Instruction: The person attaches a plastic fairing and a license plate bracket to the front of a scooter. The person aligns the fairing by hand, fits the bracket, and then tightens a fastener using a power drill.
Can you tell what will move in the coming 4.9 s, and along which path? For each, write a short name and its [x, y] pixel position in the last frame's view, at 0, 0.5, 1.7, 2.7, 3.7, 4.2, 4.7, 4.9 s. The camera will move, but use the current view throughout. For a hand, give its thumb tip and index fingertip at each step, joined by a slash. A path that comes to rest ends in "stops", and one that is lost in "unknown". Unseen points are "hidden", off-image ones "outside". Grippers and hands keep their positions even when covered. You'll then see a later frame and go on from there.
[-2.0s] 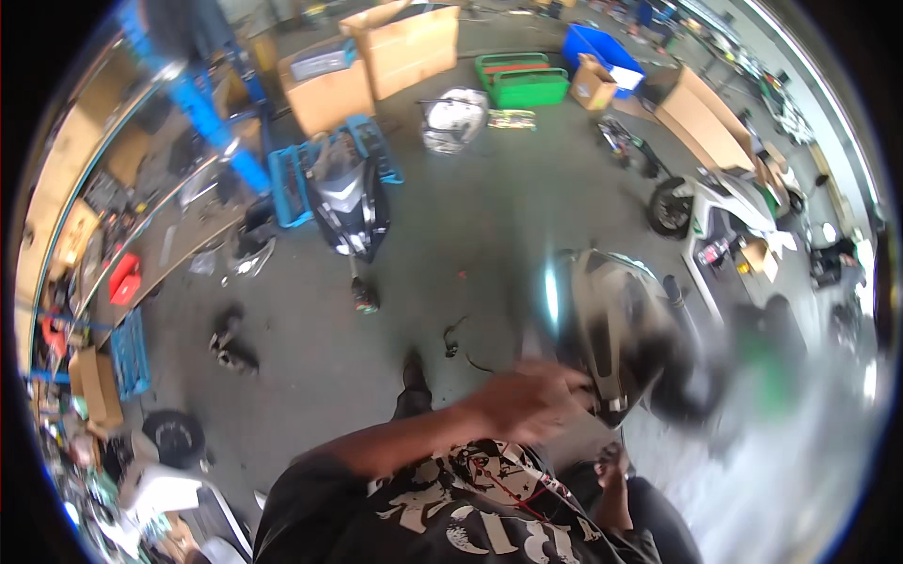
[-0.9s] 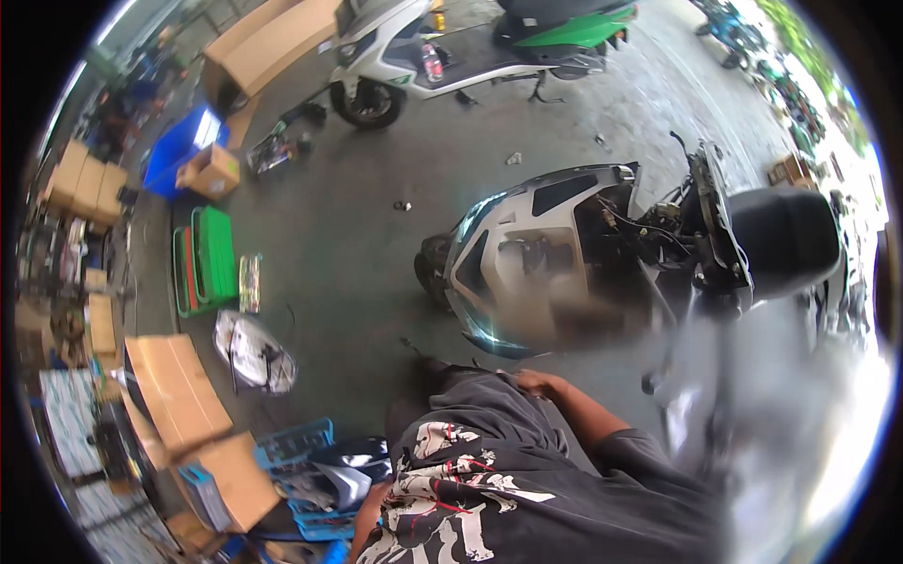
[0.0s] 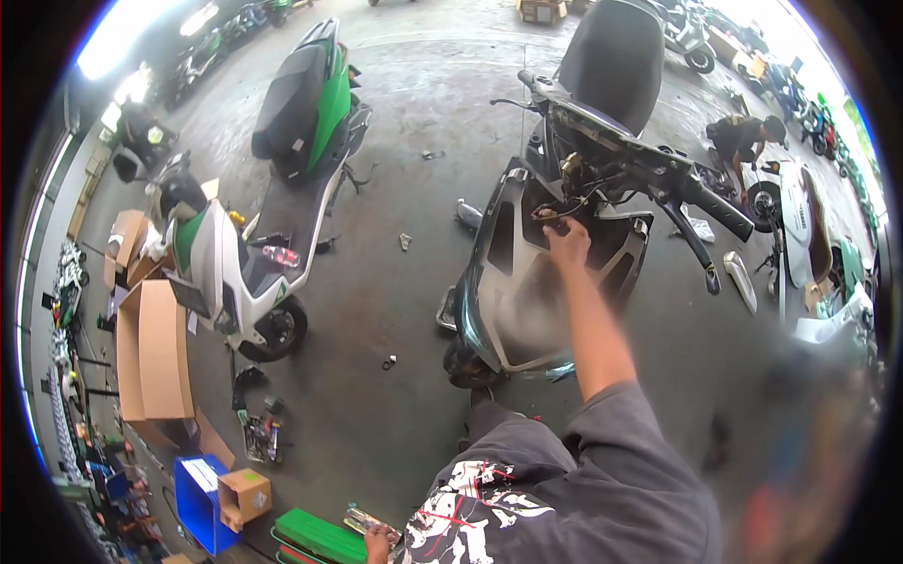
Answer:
wiring bundle with connectors: [562, 209] [563, 222] [565, 216] [569, 220] [567, 222] [579, 204] hidden hidden
left hand: [387, 526]/[390, 528] [471, 292]/[473, 282] [548, 232]/[552, 231] [556, 228]/[553, 220] [560, 235]/[551, 232] [573, 232]/[580, 229] [588, 235]/[582, 238] [579, 242]/[572, 244]
right hand: [545, 229]/[560, 220] [561, 237]/[569, 234] [565, 242]/[564, 229] [573, 243]/[580, 234] [562, 232]/[570, 228] [580, 231]/[592, 223] [606, 233]/[618, 225] [601, 241]/[617, 230]

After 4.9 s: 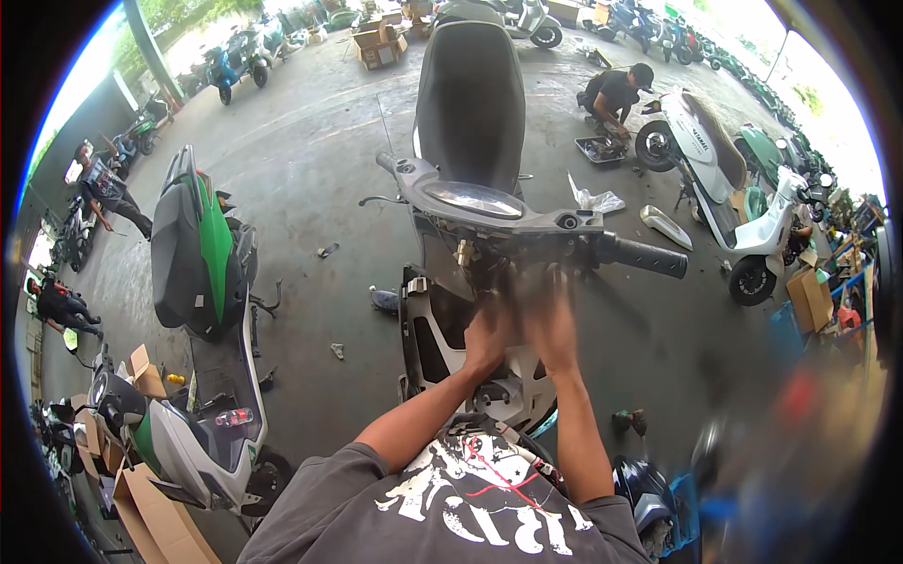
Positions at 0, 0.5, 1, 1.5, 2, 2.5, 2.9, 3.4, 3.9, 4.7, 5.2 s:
scooter handlebar with display: [477, 210] [477, 210] [477, 210] [477, 210] [477, 210] [477, 210] [477, 210] [477, 208] [489, 211] [502, 207] [503, 212]
wiring bundle with connectors: hidden hidden hidden hidden [493, 280] [492, 287] [492, 294] [491, 302] stops
left hand: [504, 313]/[498, 315] [488, 309]/[488, 295] [494, 314]/[506, 275] [495, 294]/[488, 263] [489, 307]/[483, 283] [514, 303]/[512, 270] [505, 313]/[508, 283] [466, 301]/[476, 269] [480, 270]/[484, 263] [472, 233]/[466, 228] [483, 362]/[484, 338]
right hand: [527, 318]/[539, 297] [528, 310]/[536, 295] [537, 327]/[537, 309] [536, 282]/[549, 267] [549, 297]/[560, 289] [528, 281]/[524, 275] [513, 316]/[523, 297] [583, 256]/[607, 238] [608, 234]/[626, 216] [610, 198]/[613, 181] [526, 397]/[515, 381]

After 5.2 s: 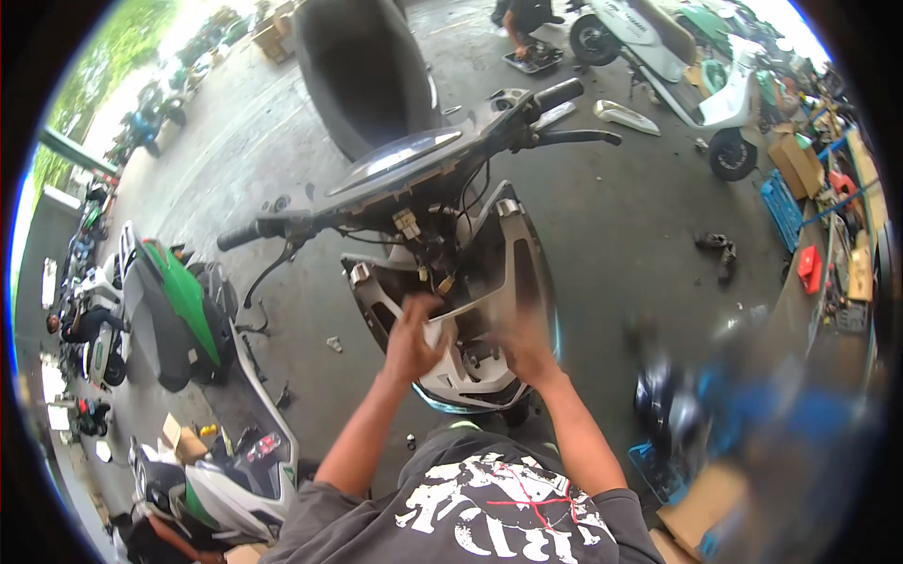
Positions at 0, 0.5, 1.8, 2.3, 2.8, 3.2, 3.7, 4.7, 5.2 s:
wiring bundle with connectors: [437, 261] [437, 261] [436, 261] [438, 253] hidden hidden hidden hidden [432, 231]
left hand: [446, 329]/[438, 305] [454, 381]/[456, 371] [432, 254]/[430, 242] [435, 235]/[432, 222] [446, 236]/[440, 219] [440, 250]/[430, 223] [432, 274]/[430, 260] [452, 273]/[443, 257] [455, 264]/[456, 246]
right hand: [509, 348]/[491, 336] [511, 368]/[502, 360] [520, 315]/[514, 297] [470, 269]/[450, 253] [471, 265]/[449, 247] [461, 261]/[446, 245] [453, 261]/[444, 252] [477, 266]/[450, 249] [481, 238]/[468, 234]

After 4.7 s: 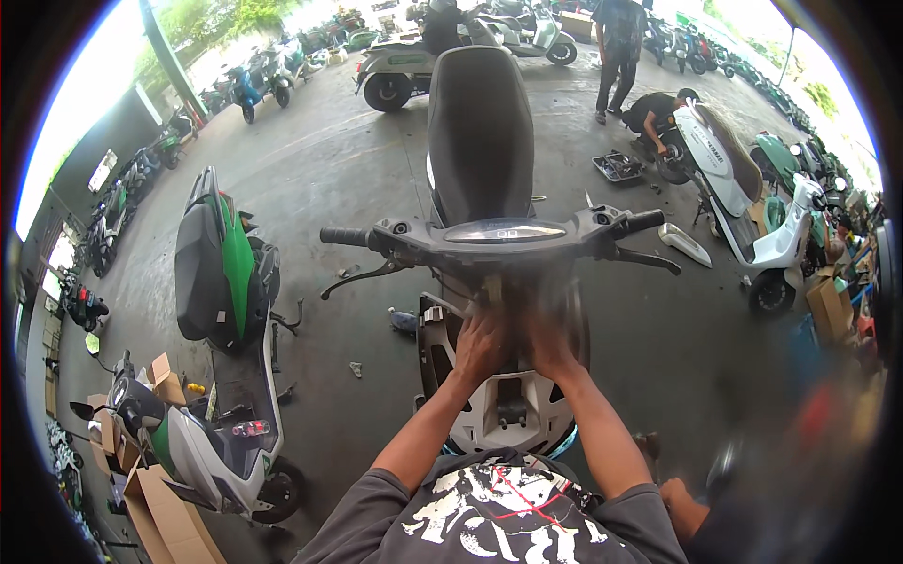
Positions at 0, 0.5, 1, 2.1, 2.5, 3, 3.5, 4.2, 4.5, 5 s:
right hand: [533, 341]/[517, 319] [543, 318]/[533, 311] [534, 321]/[526, 315] [531, 324]/[521, 318] [528, 323]/[518, 311] [516, 328]/[507, 320] [519, 332]/[507, 319] [517, 331]/[505, 321] [522, 320]/[510, 306] [538, 327]/[526, 316]

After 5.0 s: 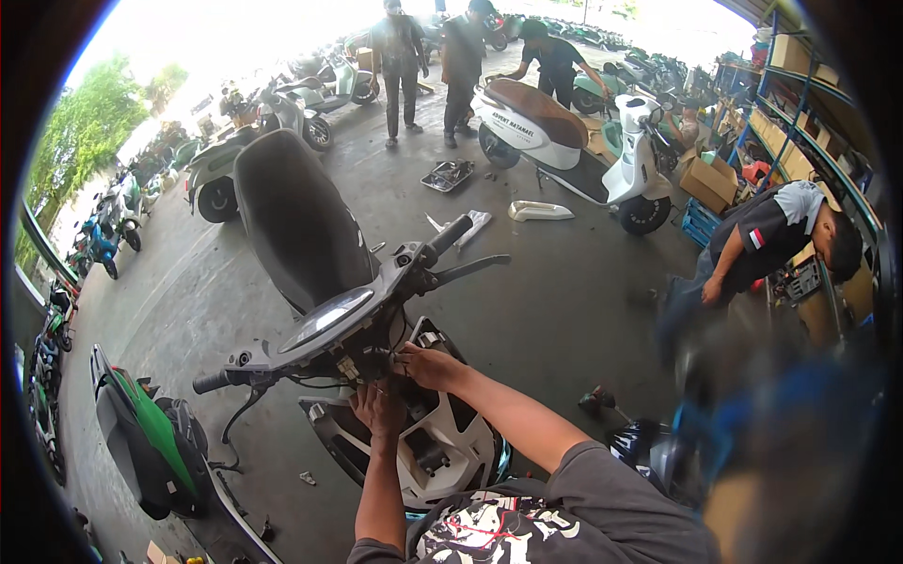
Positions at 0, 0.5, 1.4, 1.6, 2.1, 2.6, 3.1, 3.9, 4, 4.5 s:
left hand: [392, 388]/[392, 380] [396, 390]/[393, 382] [398, 394]/[390, 381] [397, 393]/[391, 384] [390, 389]/[386, 384] [395, 389]/[381, 382] [392, 387]/[381, 379] [396, 397]/[387, 381] [398, 398]/[391, 381] [393, 408]/[379, 387]
right hand: [412, 378]/[397, 374] [396, 372]/[400, 381] [399, 373]/[413, 374] [403, 375]/[418, 375] [391, 369]/[403, 370] [398, 372]/[408, 373] [395, 367]/[404, 369] [407, 380]/[405, 367] [413, 379]/[404, 369] [399, 387]/[387, 377]

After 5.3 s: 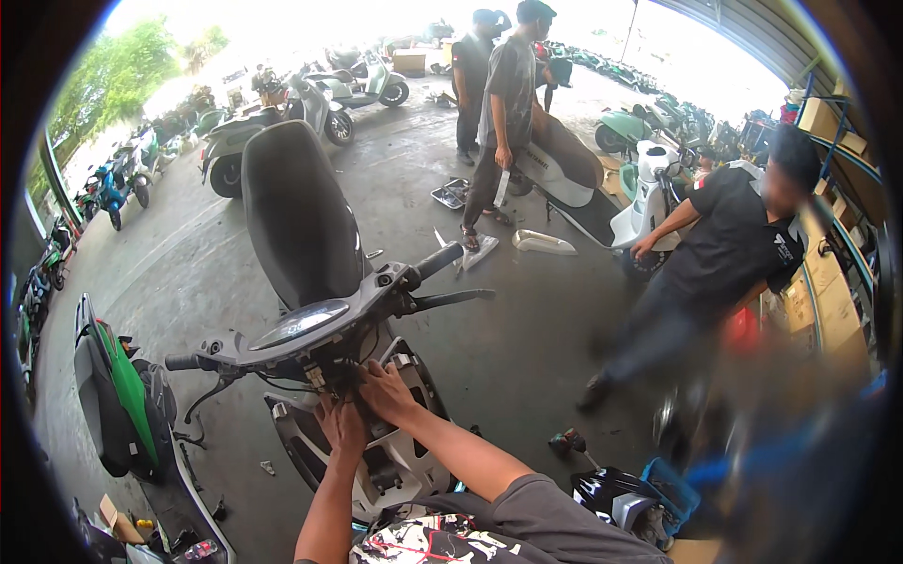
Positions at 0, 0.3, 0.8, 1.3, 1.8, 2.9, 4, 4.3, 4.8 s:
left hand: [351, 403]/[350, 387] [351, 406]/[352, 389] [366, 407]/[366, 391] [349, 418]/[347, 401] [334, 416]/[335, 405] [338, 413]/[339, 400] [364, 410]/[359, 399] stops
right hand: [364, 392]/[365, 390] [367, 391]/[365, 388] [380, 389]/[374, 389] [376, 403]/[360, 393] [367, 417]/[356, 403] [384, 396]/[372, 388] [370, 397]/[362, 387] [371, 392]/[366, 386] [365, 390]/[359, 385]

